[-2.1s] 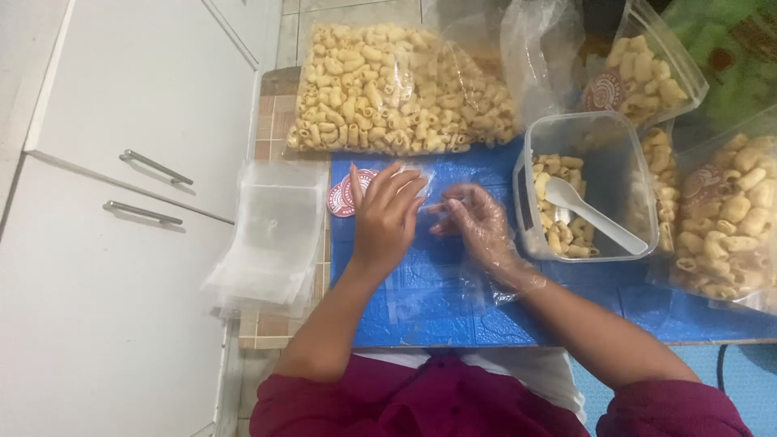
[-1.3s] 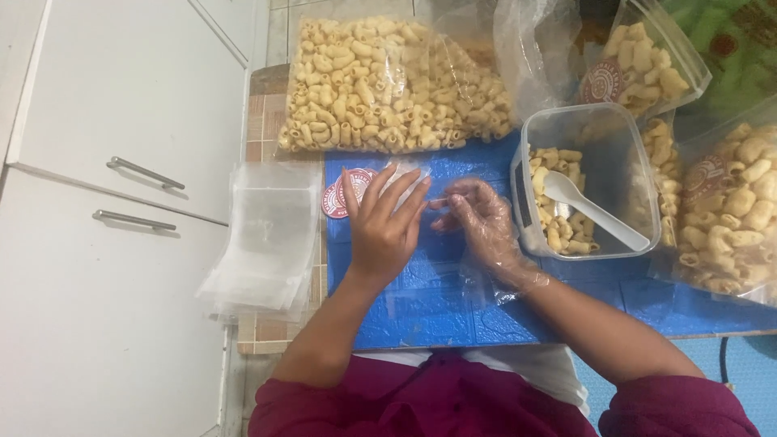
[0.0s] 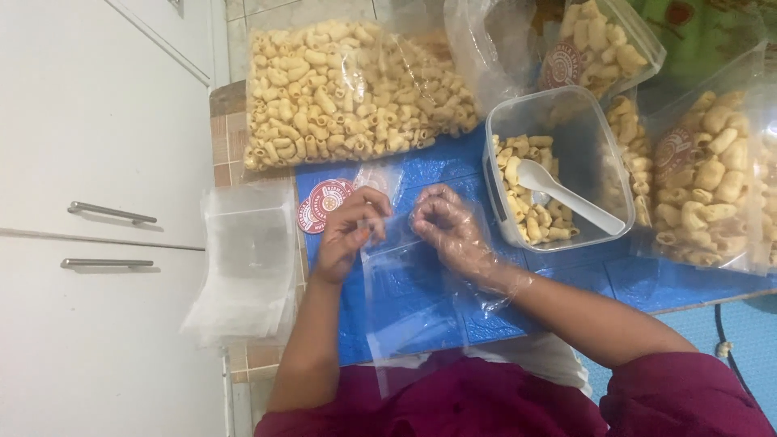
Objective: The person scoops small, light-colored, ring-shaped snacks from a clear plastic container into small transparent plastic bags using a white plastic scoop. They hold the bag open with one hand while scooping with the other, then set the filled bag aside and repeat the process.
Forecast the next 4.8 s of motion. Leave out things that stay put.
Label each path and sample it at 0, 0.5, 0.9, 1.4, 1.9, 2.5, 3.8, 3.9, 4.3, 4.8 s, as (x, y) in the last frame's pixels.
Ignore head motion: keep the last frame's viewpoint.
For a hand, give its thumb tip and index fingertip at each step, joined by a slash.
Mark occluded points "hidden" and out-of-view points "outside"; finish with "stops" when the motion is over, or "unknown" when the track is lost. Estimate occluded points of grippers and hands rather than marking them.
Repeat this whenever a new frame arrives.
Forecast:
small clear plastic zip bag: (410, 301) (392, 297) (365, 299) (377, 310) (381, 301) (384, 304) (380, 202) (374, 204) (360, 200) (379, 221)
left hand: (367, 230)/(383, 236) (372, 216)/(383, 227) (381, 209)/(385, 230) (391, 208)/(396, 234) (390, 211)/(396, 219) (394, 204)/(401, 226) (270, 193)/(296, 165) (316, 188)/(312, 179) (296, 188)/(256, 164) (432, 240)/(443, 216)
right hand: (413, 223)/(416, 228) (416, 220)/(418, 224) (397, 244)/(402, 243) (395, 240)/(394, 238) (407, 225)/(403, 221) (398, 232)/(394, 231) (413, 214)/(425, 217) (404, 231)/(415, 232) (408, 245)/(417, 248) (399, 246)/(400, 250)

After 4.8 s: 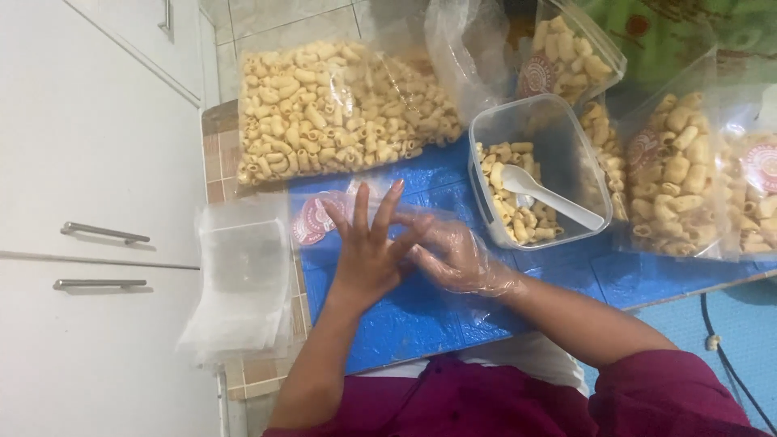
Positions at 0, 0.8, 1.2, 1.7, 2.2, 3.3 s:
small clear plastic zip bag: (370, 225) (385, 244) (423, 252) stops
white plastic scoop: (544, 195) (544, 195) (544, 195) (521, 178) (526, 179) (501, 194)
left hand: (423, 243)/(432, 218) (458, 275)/(422, 207) (459, 276)/(418, 204) (446, 261)/(412, 199) (452, 266)/(415, 198) (452, 258)/(414, 196)
right hand: (391, 246)/(392, 250) (416, 258)/(399, 223) (525, 195)/(529, 213) (555, 208)/(565, 222) (532, 187)/(551, 205) (549, 178)/(539, 179)

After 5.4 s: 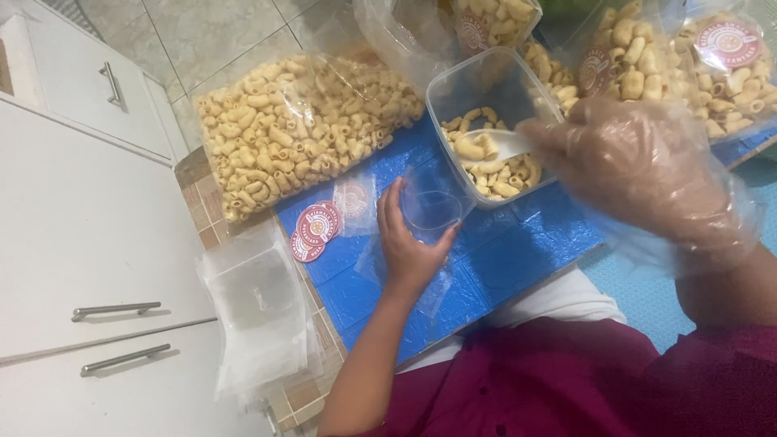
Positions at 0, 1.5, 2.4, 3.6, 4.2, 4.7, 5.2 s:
white plastic scoop: (500, 144) (515, 119) hidden (443, 164) hidden hidden (507, 146)
right hand: (540, 137)/(536, 135) (559, 121)/(555, 112) (511, 125)/(527, 139) (540, 58)/(542, 55) (553, 36)/(548, 58) (517, 145)/(529, 159) (535, 117)/(511, 132)

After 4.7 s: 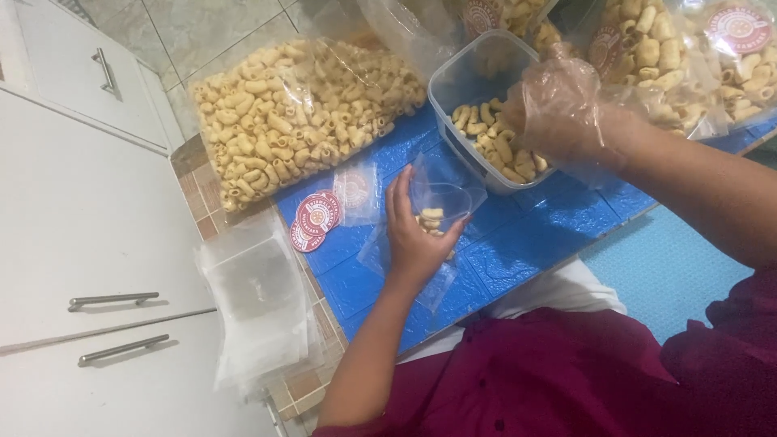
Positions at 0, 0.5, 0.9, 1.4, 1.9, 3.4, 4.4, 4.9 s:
small clear plastic zip bag: (431, 220) (431, 221) (431, 219) (421, 213) (381, 218) (382, 134) (392, 175) (403, 176)
white plastic scoop: hidden (513, 131) (517, 100) (447, 139) (389, 188) (462, 128) (407, 179) (534, 75)
left hand: (467, 219)/(407, 166) (465, 221)/(406, 167) (467, 219)/(405, 167) (454, 210)/(386, 162) (420, 206)/(345, 169) (348, 184)/(317, 169) (427, 202)/(354, 180) (420, 193)/(342, 167)
right hand: (523, 130)/(536, 145) (542, 101)/(517, 116) (580, 74)/(524, 76) (547, 100)/(534, 70) (405, 231)/(393, 177) (482, 116)/(444, 113) (451, 138)/(393, 141) (568, 57)/(561, 66)

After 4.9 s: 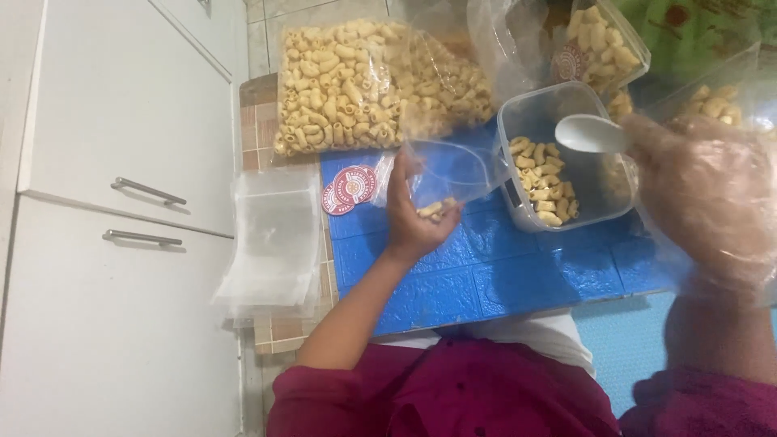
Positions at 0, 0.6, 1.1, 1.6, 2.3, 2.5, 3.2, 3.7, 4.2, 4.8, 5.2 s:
small clear plastic zip bag: (449, 180) (457, 182) (465, 181) (456, 173) (462, 179) (462, 179) (462, 178) (462, 179) (456, 173) stops
white plastic scoop: (601, 135) (539, 135) (550, 156) (564, 181) (530, 137) (500, 137) (556, 169) (530, 180) (568, 167) (502, 122) (595, 118)
left hand: (457, 200)/(401, 152) (471, 214)/(420, 144) (473, 217)/(426, 148) (458, 203)/(412, 144) (466, 208)/(426, 149) (470, 208)/(424, 147) (468, 211)/(426, 149) (470, 212)/(427, 150) (461, 204)/(417, 146) stops
right hand: (637, 130)/(627, 135) (590, 114)/(579, 105) (565, 173)/(570, 199) (575, 190)/(590, 218) (545, 121)/(558, 157) (540, 122)/(532, 130) (573, 159)/(594, 189) (552, 181)/(546, 199) (621, 145)/(596, 157) (548, 80)/(528, 112) (644, 93)/(654, 96)

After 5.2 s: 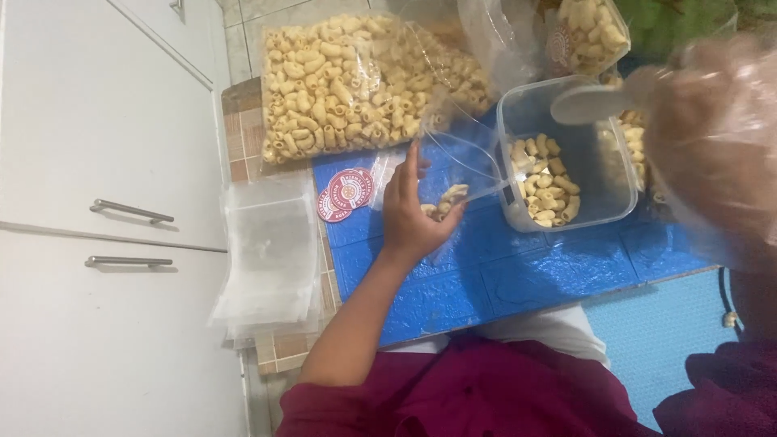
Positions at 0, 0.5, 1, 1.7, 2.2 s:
white plastic scoop: (597, 102) (527, 164) (552, 178) (598, 95) (498, 120)
right hand: (648, 73)/(660, 75) (542, 147)/(550, 149) (569, 149)/(558, 165) (663, 82)/(636, 93) (534, 78)/(545, 78)

